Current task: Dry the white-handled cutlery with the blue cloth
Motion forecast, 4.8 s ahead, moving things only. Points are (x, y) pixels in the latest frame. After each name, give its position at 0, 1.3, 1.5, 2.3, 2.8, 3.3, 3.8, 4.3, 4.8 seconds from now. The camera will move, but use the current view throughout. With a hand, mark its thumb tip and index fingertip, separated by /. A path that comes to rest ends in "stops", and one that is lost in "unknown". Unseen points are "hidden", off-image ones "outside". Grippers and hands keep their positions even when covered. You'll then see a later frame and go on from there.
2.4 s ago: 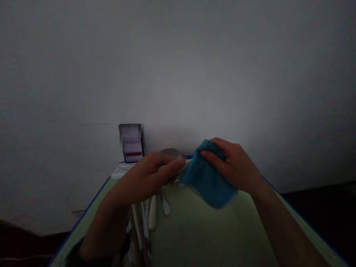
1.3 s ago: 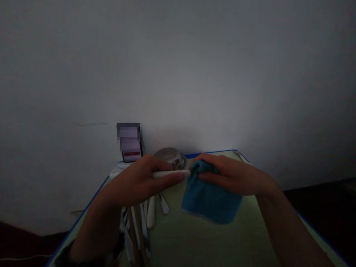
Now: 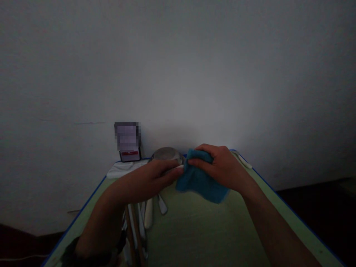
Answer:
blue cloth: (201, 178) (193, 175) (194, 171) (196, 185) (202, 182) (200, 180) (204, 179) (199, 183) (205, 189)
white-handled fork: (180, 167) (170, 167) (164, 163) (170, 174) (172, 174) (173, 176) (173, 175) (175, 175) (174, 187)
left hand: (185, 172)/(179, 182) (175, 168)/(165, 180) (169, 166)/(160, 179) (174, 175)/(166, 185) (176, 177)/(172, 186) (175, 179)/(173, 188) (171, 180)/(181, 181) (178, 179)/(186, 177) (174, 190)/(177, 189)
right hand: (189, 161)/(193, 162) (190, 160)/(192, 163) (192, 155)/(194, 159) (187, 168)/(188, 174) (191, 162)/(198, 172) (194, 164)/(196, 174) (199, 163)/(191, 168) (196, 169)/(183, 161) (197, 171)/(186, 165)

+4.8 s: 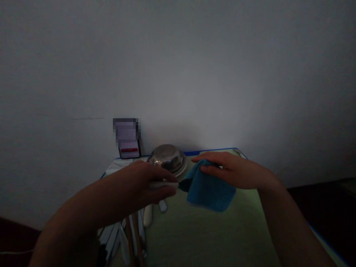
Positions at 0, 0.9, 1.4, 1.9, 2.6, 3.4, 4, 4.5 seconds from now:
blue cloth: (210, 188) (210, 185) (203, 183) (209, 175) (208, 182) (208, 167) (211, 184) (209, 188)
white-handled fork: (176, 185) (180, 172) (185, 167) (185, 165) (183, 163) (182, 154) (184, 161) (179, 161)
left hand: (177, 189)/(180, 188) (182, 180)/(185, 173) (192, 171)/(192, 168) (189, 170)/(180, 179) (188, 168)/(175, 178) (180, 161)/(179, 163) (186, 167)/(170, 178) (182, 164)/(167, 177)
right hand: (202, 169)/(189, 162) (200, 168)/(187, 160) (198, 174)/(188, 170) (200, 163)/(197, 159) (195, 162)/(201, 166) (201, 146)/(202, 149) (199, 162)/(203, 165) (197, 160)/(198, 165)

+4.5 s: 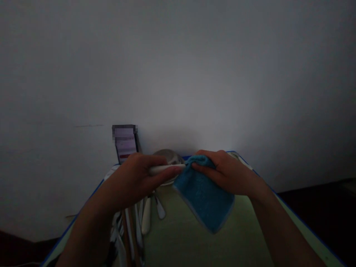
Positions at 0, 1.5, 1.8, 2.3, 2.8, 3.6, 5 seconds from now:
blue cloth: (206, 194) (209, 202) (209, 201) (207, 201) (209, 192) (210, 186) (208, 179)
left hand: (179, 172)/(165, 184) (181, 183)/(184, 170) (179, 182)/(184, 169) (179, 183)/(184, 170) (180, 183)/(186, 169) (170, 178)/(180, 164) (168, 176)/(165, 175)
right hand: (194, 167)/(195, 172) (192, 181)/(195, 176) (193, 171)/(192, 174) (198, 175)/(190, 173) (201, 177)/(192, 176) (204, 169)/(199, 170) (199, 159)/(197, 159)

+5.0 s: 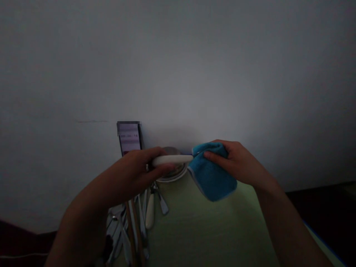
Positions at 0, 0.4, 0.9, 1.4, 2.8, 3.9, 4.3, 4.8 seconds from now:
blue cloth: (212, 174) (206, 168) (208, 166) (205, 167) (202, 174) (206, 171) stops
white-handled fork: (184, 159) (181, 159) (181, 156) (184, 156) (174, 162) (175, 160) (176, 158) (179, 160)
left hand: (174, 169)/(171, 169) (179, 171)/(175, 172) (176, 165)/(178, 163) (178, 167)/(176, 171) (176, 171)/(172, 184) (172, 169)/(175, 172) (174, 168)/(178, 172) (174, 165)/(178, 166)
right hand: (205, 154)/(202, 155) (198, 155)/(200, 151) (206, 155)/(197, 146) (203, 152)/(193, 148) (201, 152)/(195, 149) (205, 161)/(198, 153) (206, 156)/(202, 150) (204, 157)/(200, 153)

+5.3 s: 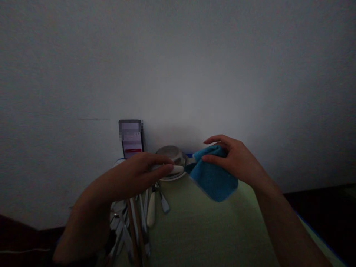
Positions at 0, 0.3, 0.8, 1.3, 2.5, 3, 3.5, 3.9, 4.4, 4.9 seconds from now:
blue cloth: (214, 177) (214, 182) (214, 193) (214, 201) (221, 195) (213, 193) (206, 187) (208, 176) (204, 160) (212, 169)
white-handled fork: (179, 169) (180, 174) (183, 178) (183, 175) (180, 179) (180, 180) (173, 174) (173, 170) (174, 166) (176, 168)
left hand: (174, 170)/(175, 173) (177, 169)/(174, 177) (180, 178)/(184, 182) (178, 175)/(184, 178) (176, 178)/(179, 184) (176, 179)/(179, 184) (164, 172)/(169, 173) (166, 171)/(170, 173) (166, 167)/(172, 171) (168, 168)/(174, 171)
right hand: (203, 158)/(204, 143) (199, 160)/(194, 161) (196, 171)/(187, 171) (198, 173)/(186, 164) (198, 165)/(198, 166) (214, 179)/(198, 167) (206, 166)/(200, 163) (206, 155)/(200, 156) (214, 144)/(209, 145) (214, 139)/(213, 149)

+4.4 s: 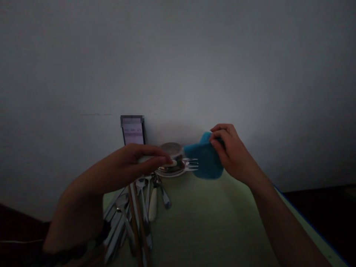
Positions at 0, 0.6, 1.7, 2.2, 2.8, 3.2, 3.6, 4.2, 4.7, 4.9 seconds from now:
blue cloth: (205, 157) (213, 166) (213, 147) (220, 158) (202, 162) (212, 173) (210, 184) (218, 191) (216, 186) (214, 183)
white-handled fork: (174, 162) (176, 165) (173, 163) (174, 162) (176, 160) (180, 162) (183, 161) (186, 162) (187, 162) (184, 159)
left hand: (166, 163)/(171, 167) (167, 164)/(173, 168) (164, 164)/(170, 166) (163, 164)/(171, 165) (165, 159)/(172, 161) (175, 162)/(180, 165) (174, 164)/(181, 166) (174, 167)/(182, 170) (178, 169)/(185, 173) (178, 164)/(183, 154)
right hand: (215, 141)/(210, 142) (216, 136)/(214, 146) (218, 136)/(222, 136) (228, 127)/(232, 129) (211, 143)/(212, 141) (205, 145)/(205, 148) (195, 170)/(188, 156) (201, 166)/(195, 167) (200, 163)/(198, 163) (200, 159)/(198, 161)

